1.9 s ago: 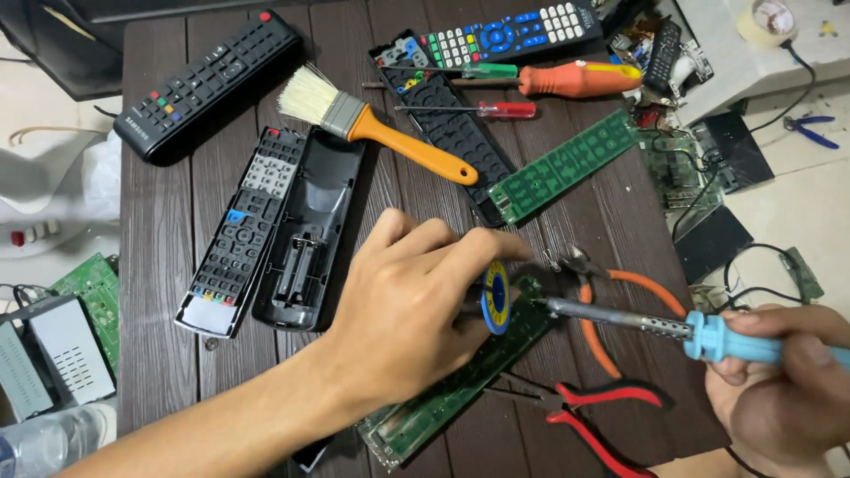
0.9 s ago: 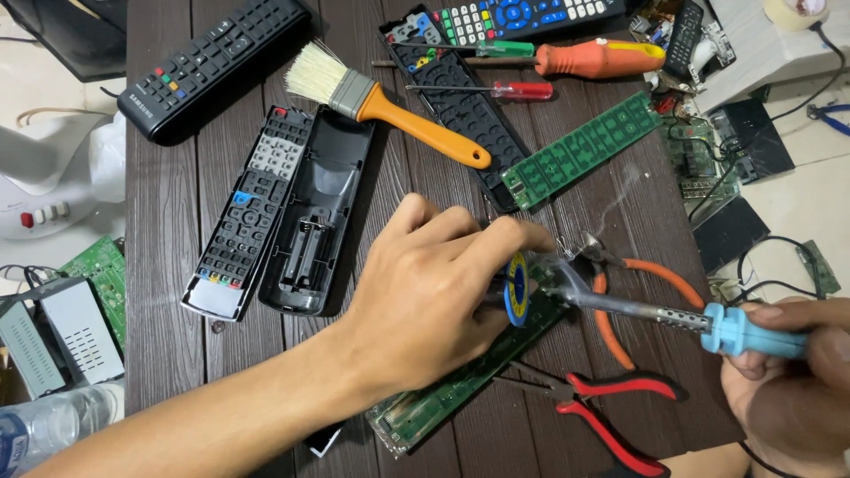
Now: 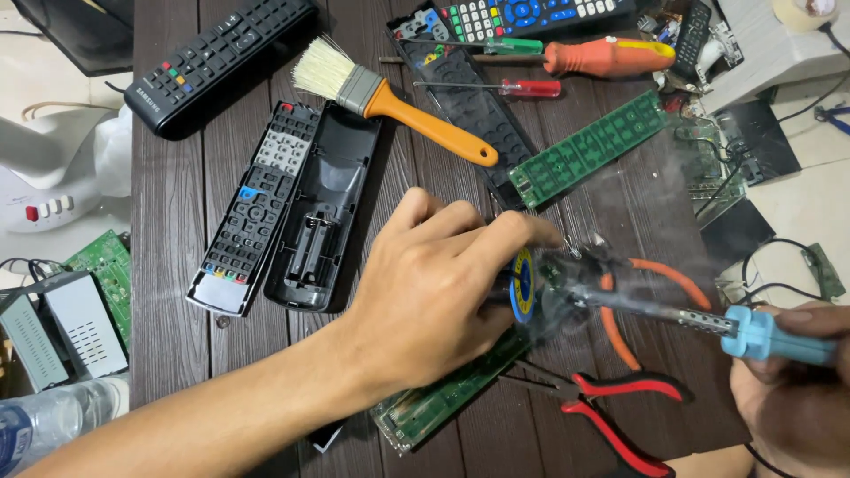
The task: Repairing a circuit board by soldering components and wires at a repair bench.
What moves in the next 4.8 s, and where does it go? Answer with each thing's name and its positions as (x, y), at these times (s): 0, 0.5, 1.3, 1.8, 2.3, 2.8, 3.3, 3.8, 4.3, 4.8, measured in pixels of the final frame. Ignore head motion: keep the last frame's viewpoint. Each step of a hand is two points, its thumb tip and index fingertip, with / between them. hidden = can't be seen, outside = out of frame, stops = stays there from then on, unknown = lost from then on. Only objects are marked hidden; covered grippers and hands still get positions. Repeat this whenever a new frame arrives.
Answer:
left hand: (495, 296)/(545, 234) (507, 282)/(545, 232) (502, 279)/(538, 225) (500, 284)/(539, 225) (497, 281)/(538, 227) (497, 282)/(538, 229) (496, 284)/(540, 231) stops
right hand: (825, 328)/(798, 340) (836, 327)/(791, 339) (820, 333)/(777, 336) (815, 331)/(784, 339) (785, 334)/(782, 332) (796, 343)/(767, 331) (782, 340)/(771, 333) (768, 337)/(763, 329) (794, 332)/(768, 339) (737, 331)/(760, 313)

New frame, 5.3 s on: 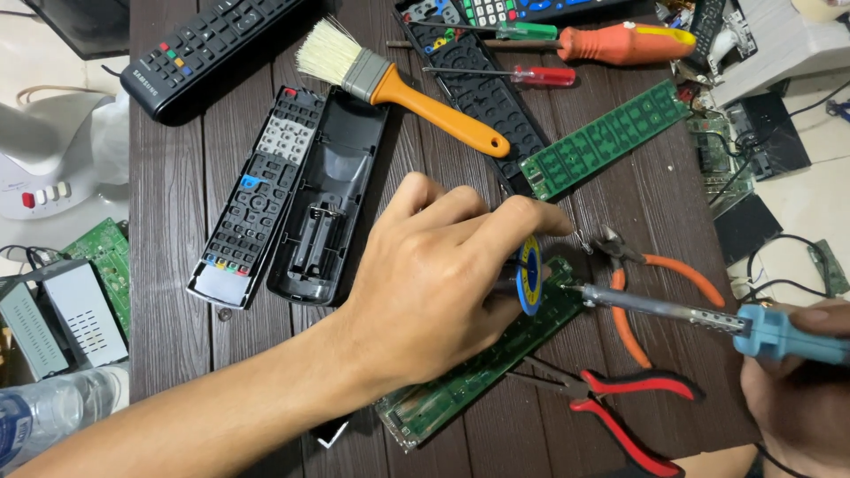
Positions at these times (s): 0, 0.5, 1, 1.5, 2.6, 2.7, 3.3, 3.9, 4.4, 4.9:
right hand: (751, 317)/(776, 310) (748, 323)/(783, 305) (747, 328)/(784, 307) (751, 329)/(795, 302) (745, 331)/(794, 301) (745, 331)/(789, 306) (744, 332)/(786, 302) (743, 328)/(783, 296) (754, 333)/(778, 311) (748, 327)/(780, 309)

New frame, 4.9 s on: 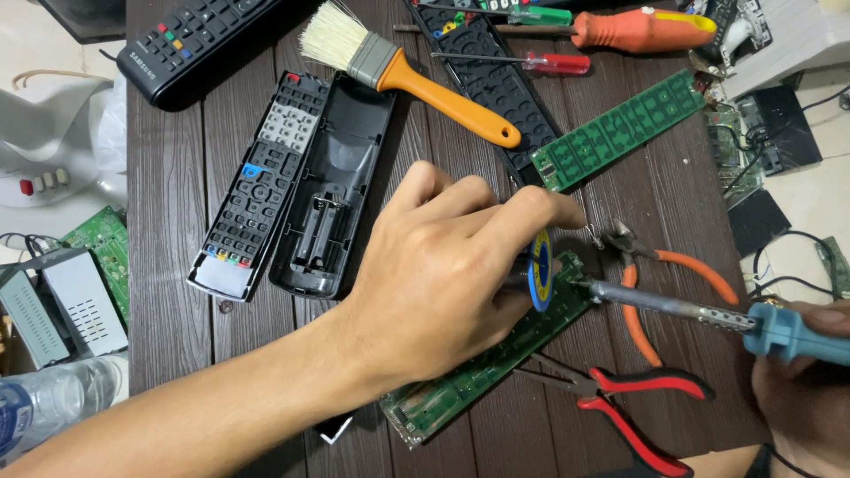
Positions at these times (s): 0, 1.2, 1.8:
right hand: (758, 329)/(792, 311) (819, 327)/(804, 322) (815, 324)/(802, 329)

